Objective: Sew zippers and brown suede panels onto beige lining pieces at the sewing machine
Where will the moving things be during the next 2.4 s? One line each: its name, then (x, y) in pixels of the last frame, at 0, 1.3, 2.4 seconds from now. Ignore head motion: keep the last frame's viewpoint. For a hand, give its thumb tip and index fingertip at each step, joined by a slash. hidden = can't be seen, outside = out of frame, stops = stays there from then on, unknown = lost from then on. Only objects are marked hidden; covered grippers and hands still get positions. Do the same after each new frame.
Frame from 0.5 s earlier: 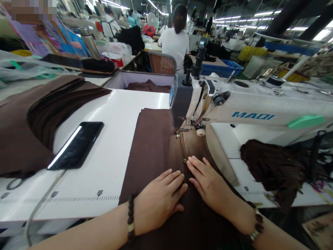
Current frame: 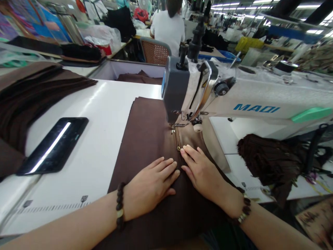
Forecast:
brown suede panel with zipper and beige lining: (180, 162) (170, 134) (167, 129)
left hand: (175, 192)/(180, 174) (173, 154)/(175, 147) (175, 157)/(178, 145)
right hand: (185, 164)/(179, 151) (180, 136)/(176, 133) (180, 134)/(178, 136)

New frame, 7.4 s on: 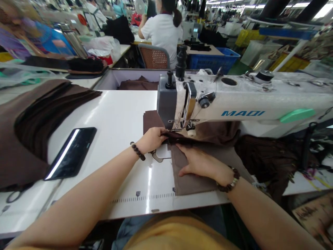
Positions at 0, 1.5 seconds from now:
brown suede panel with zipper and beige lining: (195, 140) (203, 144)
left hand: (166, 136)/(171, 136) (174, 145)/(173, 146)

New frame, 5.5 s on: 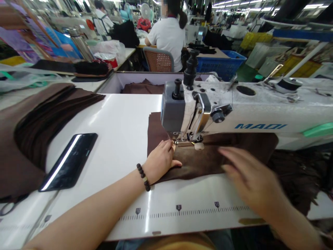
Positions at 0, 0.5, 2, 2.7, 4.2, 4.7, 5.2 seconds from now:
brown suede panel with zipper and beige lining: (208, 151) (210, 148) (210, 149) (200, 190) (192, 186) (181, 171) (188, 192)
left hand: (182, 166)/(175, 147) (182, 168)/(175, 147) (182, 157)/(174, 146) unknown
right hand: (214, 162)/(209, 149) (185, 158)/(179, 145) (182, 153)/(179, 142) (195, 172)/(187, 172) (187, 160)/(180, 149) (194, 172)/(178, 165) (193, 240)/(185, 201)

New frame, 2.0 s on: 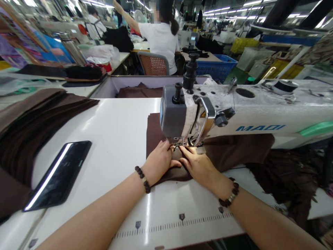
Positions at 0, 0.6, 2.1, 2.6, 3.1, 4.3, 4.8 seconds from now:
brown suede panel with zipper and beige lining: (211, 151) (204, 197) (194, 192) (183, 177) (192, 200) (228, 220) (230, 228)
right hand: (182, 157)/(179, 146) (198, 177)/(190, 178) (188, 165)/(180, 153) (196, 177)/(179, 171) outside/(189, 210) outside/(226, 229) outside/(221, 233)

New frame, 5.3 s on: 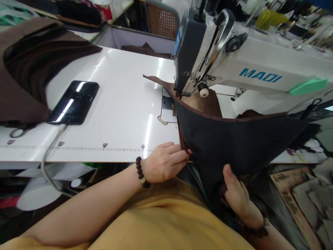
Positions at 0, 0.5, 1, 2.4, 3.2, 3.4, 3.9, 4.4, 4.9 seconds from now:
brown suede panel with zipper and beige lining: (213, 144) (197, 144) (186, 141) (182, 139) (181, 131) (182, 132) (182, 132) (181, 119) (179, 108)
left hand: (190, 159)/(186, 163) (180, 163)/(175, 164) (174, 146)/(177, 130) (177, 143)/(180, 123) (177, 129)/(180, 112) (177, 138)/(179, 119) (178, 151)/(180, 130) (178, 140)/(180, 123) (177, 133)/(179, 118)
right hand: (218, 166)/(214, 159) (206, 164)/(196, 152) (190, 189)/(178, 158) (183, 123)/(180, 113) (183, 109)/(180, 102) (186, 119)/(184, 108) (186, 127)/(183, 114) (184, 118)/(183, 107) (183, 112)/(183, 104)

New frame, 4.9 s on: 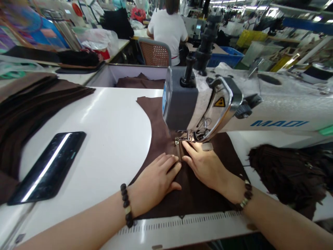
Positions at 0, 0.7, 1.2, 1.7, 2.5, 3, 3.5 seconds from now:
brown suede panel with zipper and beige lining: (180, 149) (179, 139) (178, 135) (178, 135) (200, 161) stops
left hand: (181, 187)/(182, 164) (179, 176)/(181, 160) (178, 166)/(181, 153) (178, 164)/(181, 152) (170, 155)/(172, 146) (182, 170)/(176, 147) (182, 170)/(176, 147)
right hand: (185, 154)/(183, 142) (184, 149)/(180, 143) (184, 143)/(182, 146) (184, 141)/(181, 144) (190, 197)/(185, 179) (187, 157)/(181, 144) (186, 157)/(180, 144)

